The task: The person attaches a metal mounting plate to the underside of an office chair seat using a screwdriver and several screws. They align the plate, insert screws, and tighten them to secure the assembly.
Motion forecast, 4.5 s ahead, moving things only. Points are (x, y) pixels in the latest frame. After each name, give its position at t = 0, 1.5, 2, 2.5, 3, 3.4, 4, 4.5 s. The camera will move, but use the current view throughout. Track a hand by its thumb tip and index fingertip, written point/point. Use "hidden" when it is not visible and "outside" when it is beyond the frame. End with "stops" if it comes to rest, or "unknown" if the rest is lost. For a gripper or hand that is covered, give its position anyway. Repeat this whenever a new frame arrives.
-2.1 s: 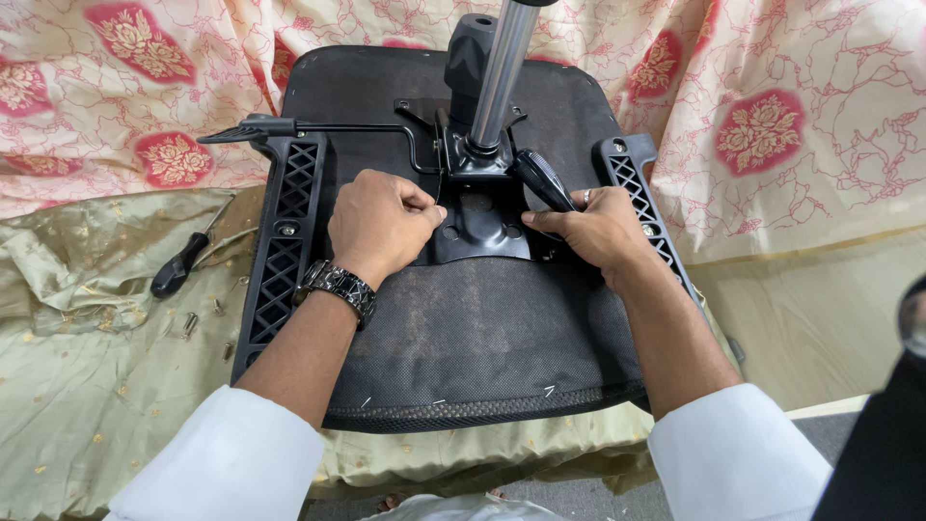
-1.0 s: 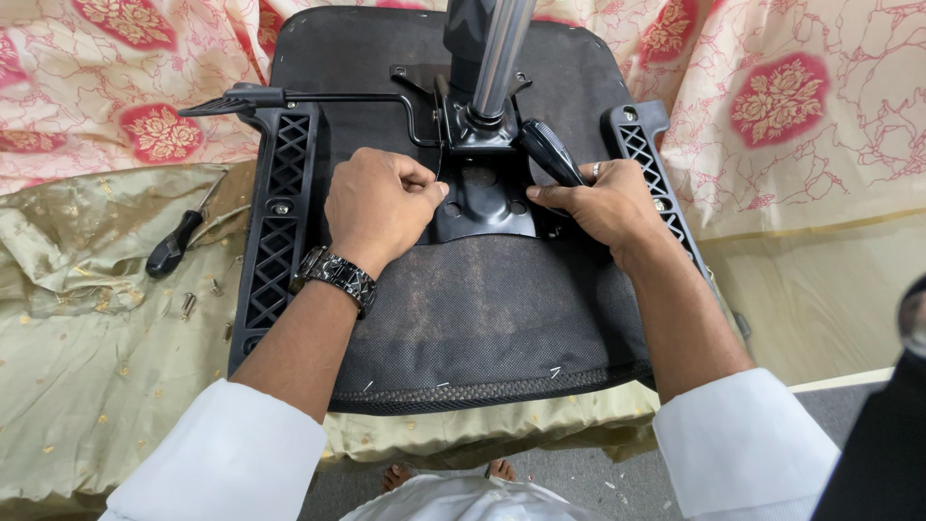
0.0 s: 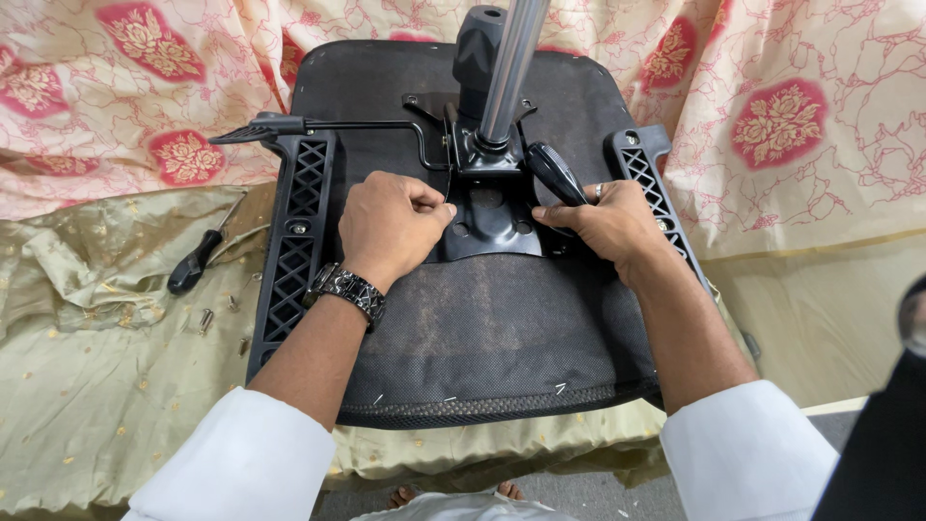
left hand: (450, 207)/(442, 210) (443, 215)/(436, 200) (439, 212)/(442, 197) (439, 210)/(444, 194) (439, 209)/(442, 194) (442, 211)/(440, 191) (398, 214)/(399, 203) (177, 339)/(168, 342)
right hand: (539, 218)/(553, 224) (538, 218)/(553, 224) (537, 219)/(551, 222) (537, 219)/(552, 224) (537, 218)/(551, 224) (537, 216)/(553, 223) (556, 200)/(585, 214) (564, 187)/(583, 201)

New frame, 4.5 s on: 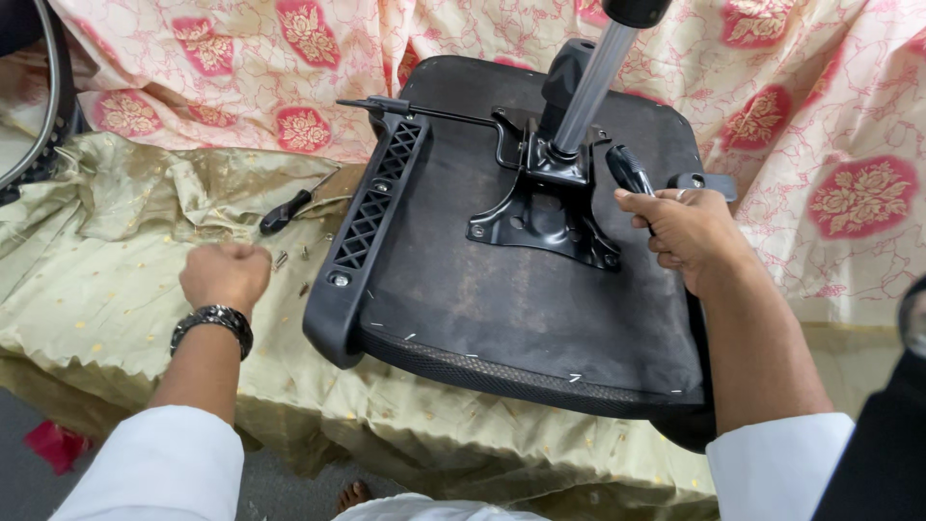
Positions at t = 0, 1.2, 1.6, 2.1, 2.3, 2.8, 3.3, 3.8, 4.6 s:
large black-handled screwdriver: (637, 185) (628, 199) (625, 205) (643, 238) (648, 248) (649, 264) (644, 261) (642, 254) (643, 253)
small metal screw: (304, 289) (295, 231) (280, 203) (390, 124) (448, 170) (501, 205) (486, 215) stops
left hand: (263, 251)/(255, 253) (305, 231)/(303, 229) (303, 197)/(299, 189) (400, 135)/(397, 119) (460, 172)/(460, 156) (503, 206)/(495, 194) (490, 216)/(490, 205) (484, 217)/(483, 215) (506, 219)/(494, 214)
right hand: (621, 198)/(636, 215) (611, 202)/(623, 215) (600, 197)/(604, 213) (626, 222)/(626, 239) (637, 234)/(624, 248) (647, 245)/(633, 256) (641, 242)/(629, 259) (635, 237)/(625, 253) (635, 237)/(639, 251)

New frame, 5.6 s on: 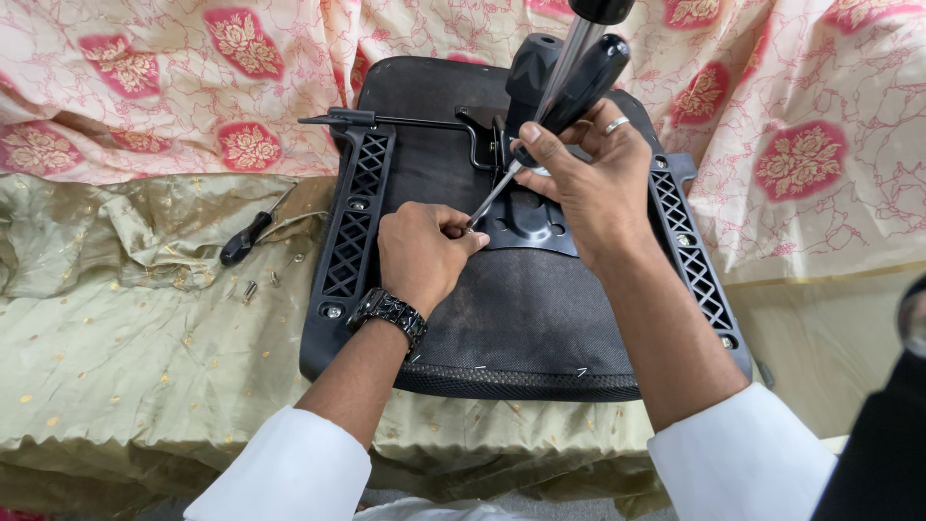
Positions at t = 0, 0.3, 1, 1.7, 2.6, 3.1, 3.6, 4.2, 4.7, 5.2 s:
large black-handled screwdriver: (561, 113) (541, 106) (510, 103) (507, 107) (517, 98) (524, 99) (529, 101) (524, 105) stops
right hand: (528, 129)/(542, 114) (503, 136)/(522, 111) (481, 133)/(577, 7) (477, 124)/(536, 30) (534, 97)/(555, 10) (524, 93)/(558, 18) (542, 97)/(577, 18) (533, 95)/(575, 22) (503, 102)/(559, 28) (505, 106)/(555, 30)

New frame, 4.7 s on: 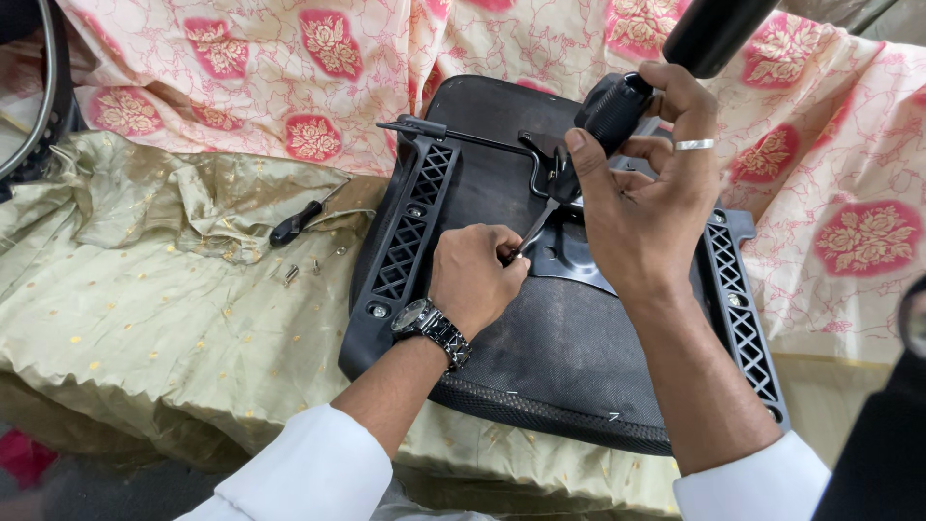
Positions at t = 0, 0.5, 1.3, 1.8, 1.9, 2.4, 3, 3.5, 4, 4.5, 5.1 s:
right hand: (576, 136)/(647, 76) (578, 141)/(644, 78) (587, 150)/(643, 81) (572, 146)/(636, 86) (575, 148)/(636, 82) (560, 143)/(624, 76) (574, 150)/(633, 80) (575, 156)/(644, 88) (577, 151)/(640, 83) (579, 153)/(635, 78) (569, 146)/(622, 77)

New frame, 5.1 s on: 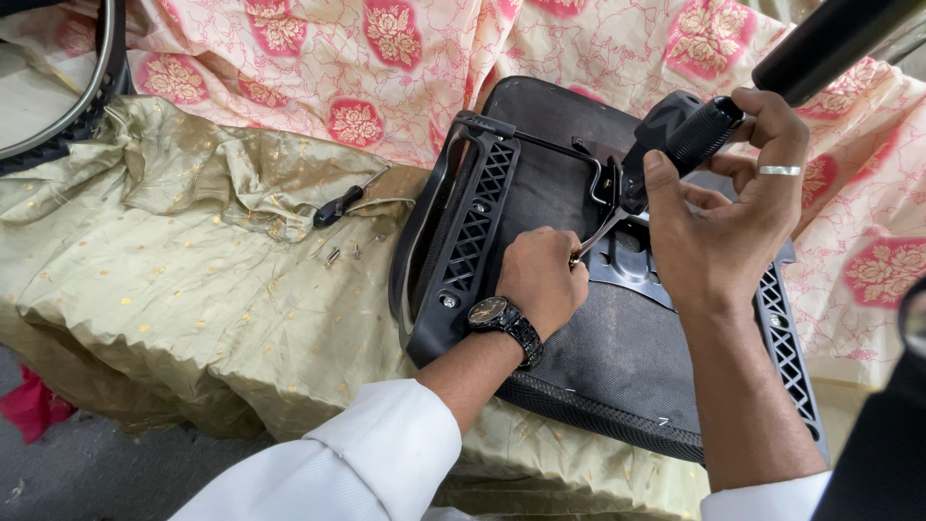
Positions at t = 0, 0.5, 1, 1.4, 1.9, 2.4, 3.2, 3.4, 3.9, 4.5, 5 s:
large black-handled screwdriver: (671, 161) (672, 160) (679, 164) (683, 171) stops
right hand: (663, 163)/(738, 105) (667, 162)/(738, 108) (666, 165)/(744, 119) (676, 172)/(754, 125) (680, 180)/(761, 131) (671, 172)/(760, 130) (678, 178)/(760, 126) (668, 179)/(754, 129) (663, 174)/(751, 128) (670, 177)/(756, 127) (674, 176)/(755, 128)

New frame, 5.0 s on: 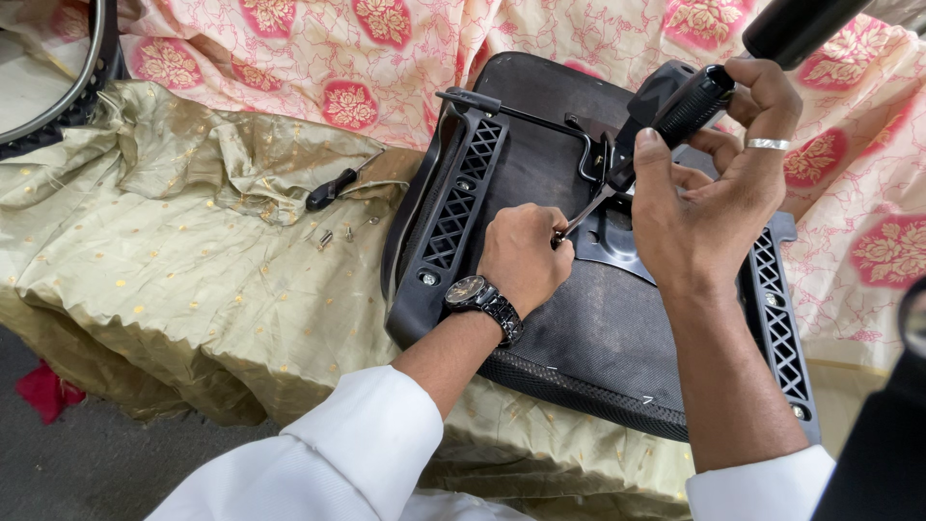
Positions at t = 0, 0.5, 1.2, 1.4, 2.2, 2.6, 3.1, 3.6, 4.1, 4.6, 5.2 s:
large black-handled screwdriver: (663, 130) (662, 130) (660, 124) (662, 126) (663, 126) (661, 121) (656, 124) (646, 116) (645, 112) (639, 115) (647, 110)
right hand: (653, 139)/(733, 81) (645, 137)/(724, 73) (647, 134)/(722, 67) (650, 132)/(723, 67) (649, 129)/(723, 66) (645, 130)/(720, 64) (642, 132)/(719, 64) (632, 123)/(702, 56) (627, 123)/(697, 63) (625, 114)/(687, 64) (633, 109)/(704, 53)

